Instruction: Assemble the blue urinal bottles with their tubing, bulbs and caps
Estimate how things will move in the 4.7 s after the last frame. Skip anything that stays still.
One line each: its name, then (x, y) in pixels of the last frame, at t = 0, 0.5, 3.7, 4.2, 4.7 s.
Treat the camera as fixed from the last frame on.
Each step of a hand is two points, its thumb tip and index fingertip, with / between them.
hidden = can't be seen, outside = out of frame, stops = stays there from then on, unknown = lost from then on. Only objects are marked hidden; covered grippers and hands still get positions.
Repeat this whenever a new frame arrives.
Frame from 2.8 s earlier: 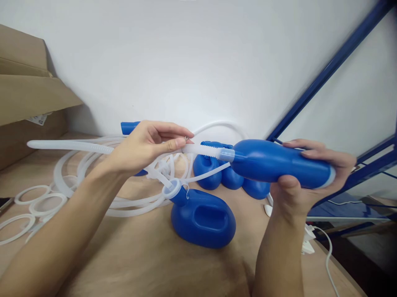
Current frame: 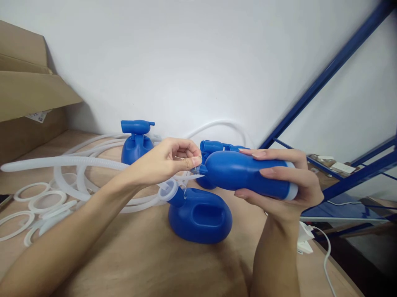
blue funnel bulb with handle: (248, 173) (249, 168) (20, 45) hidden hidden
blue urinal bottle: (200, 215) (200, 215) (214, 159) (233, 157) (238, 168)
white corrugated tube with cap: (68, 161) (66, 167) (164, 16) (130, 30) (109, 148)
left hand: (212, 164)/(199, 165) (208, 162)/(203, 161) (54, 46)/(95, 87) unknown
right hand: (229, 190)/(261, 173) (235, 181)/(264, 156) (228, 155)/(229, 161) (250, 153)/(255, 165) (249, 158)/(253, 166)

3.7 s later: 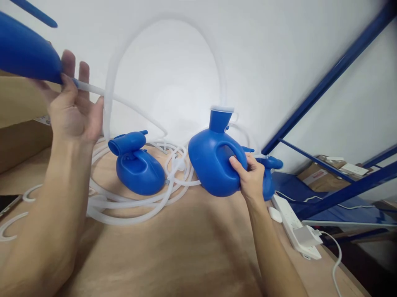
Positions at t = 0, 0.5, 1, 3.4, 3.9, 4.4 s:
blue funnel bulb with handle: (26, 51) hidden hidden (243, 116) (227, 101) (166, 95)
blue urinal bottle: (217, 161) (236, 159) (242, 170) (205, 155) (173, 120) (149, 140)
white corrugated tube with cap: (164, 17) (132, 33) (112, 150) (181, 144) (128, 90) (48, 54)
metal spring hose clamp: hidden hidden hidden (248, 120) (206, 125) (111, 83)
right hand: (231, 157)/(232, 163) (254, 155)/(260, 167) (253, 160)/(258, 169) (224, 144)/(230, 138) (191, 137)/(202, 121) (161, 150)/(166, 122)

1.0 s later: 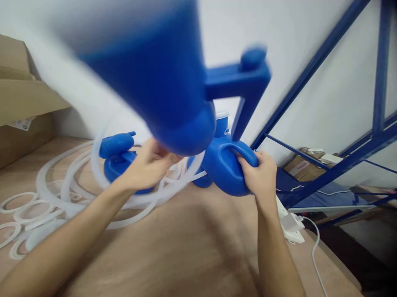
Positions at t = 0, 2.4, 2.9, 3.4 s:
blue funnel bulb with handle: hidden (224, 113) (205, 99) (146, 95)
blue urinal bottle: (228, 165) (192, 152) (155, 119) (132, 140)
white corrugated tube with cap: (96, 153) (165, 142) (105, 90) (12, 55)
metal spring hose clamp: hidden (229, 117) (187, 123) (86, 84)
right hand: (237, 154)/(242, 162) (209, 140)/(214, 135) (174, 135)/(185, 119) (145, 149)/(149, 121)

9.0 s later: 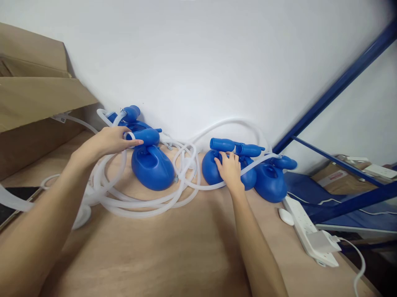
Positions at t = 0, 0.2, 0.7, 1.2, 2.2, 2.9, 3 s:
blue funnel bulb with handle: (146, 137) (150, 136) (150, 145) (157, 147) (188, 155) stops
blue urinal bottle: (153, 167) (154, 166) (149, 179) stops
white plastic ring: (130, 136) (135, 135) (131, 144) (137, 144) (163, 147) (159, 148) (160, 149)
left hand: (147, 139)/(134, 138) (149, 136)/(138, 132) (142, 147)/(139, 137) unknown
right hand: (217, 158)/(219, 153) (215, 157)/(215, 152) (171, 157)/(172, 142) (148, 163)/(166, 135) (197, 174)/(201, 142) (197, 172)/(199, 141) (196, 173)/(197, 140)

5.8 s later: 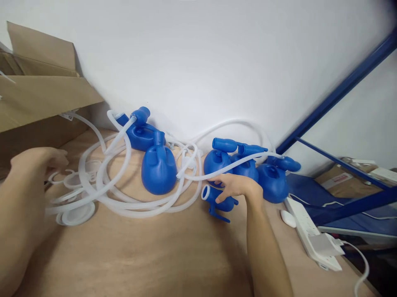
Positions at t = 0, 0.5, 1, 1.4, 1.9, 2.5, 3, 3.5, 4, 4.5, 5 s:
blue urinal bottle: (159, 169) (159, 169) (157, 175) (161, 179) (160, 174) (162, 185) (163, 182) (160, 186) (159, 174) (154, 169) (154, 169)
white plastic ring: hidden hidden (125, 139) (136, 144) (129, 153) hidden hidden hidden hidden hidden hidden
right hand: (217, 203)/(207, 181) (161, 186)/(159, 162) (157, 172)/(167, 178) (167, 174)/(162, 157) (171, 164)/(166, 155) (164, 175)/(165, 170) (165, 174)/(164, 169) (165, 174)/(165, 170) (169, 163)/(168, 158) (189, 159)/(193, 151) (216, 143)/(214, 139)

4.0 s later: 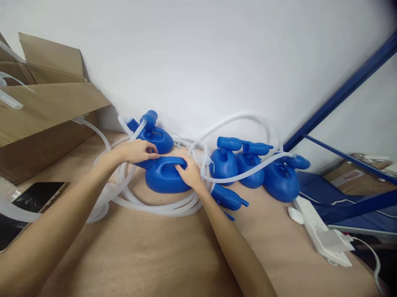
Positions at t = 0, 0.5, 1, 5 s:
white corrugated tube with cap: (164, 212) (164, 212) (167, 215) (166, 191)
left hand: (161, 155)/(157, 157) (151, 154)/(147, 151) (148, 168)/(152, 156) (89, 64)/(80, 63)
right hand: (176, 163)/(174, 158) (195, 158)/(199, 150) (222, 142)/(220, 138) (209, 147)/(207, 133)

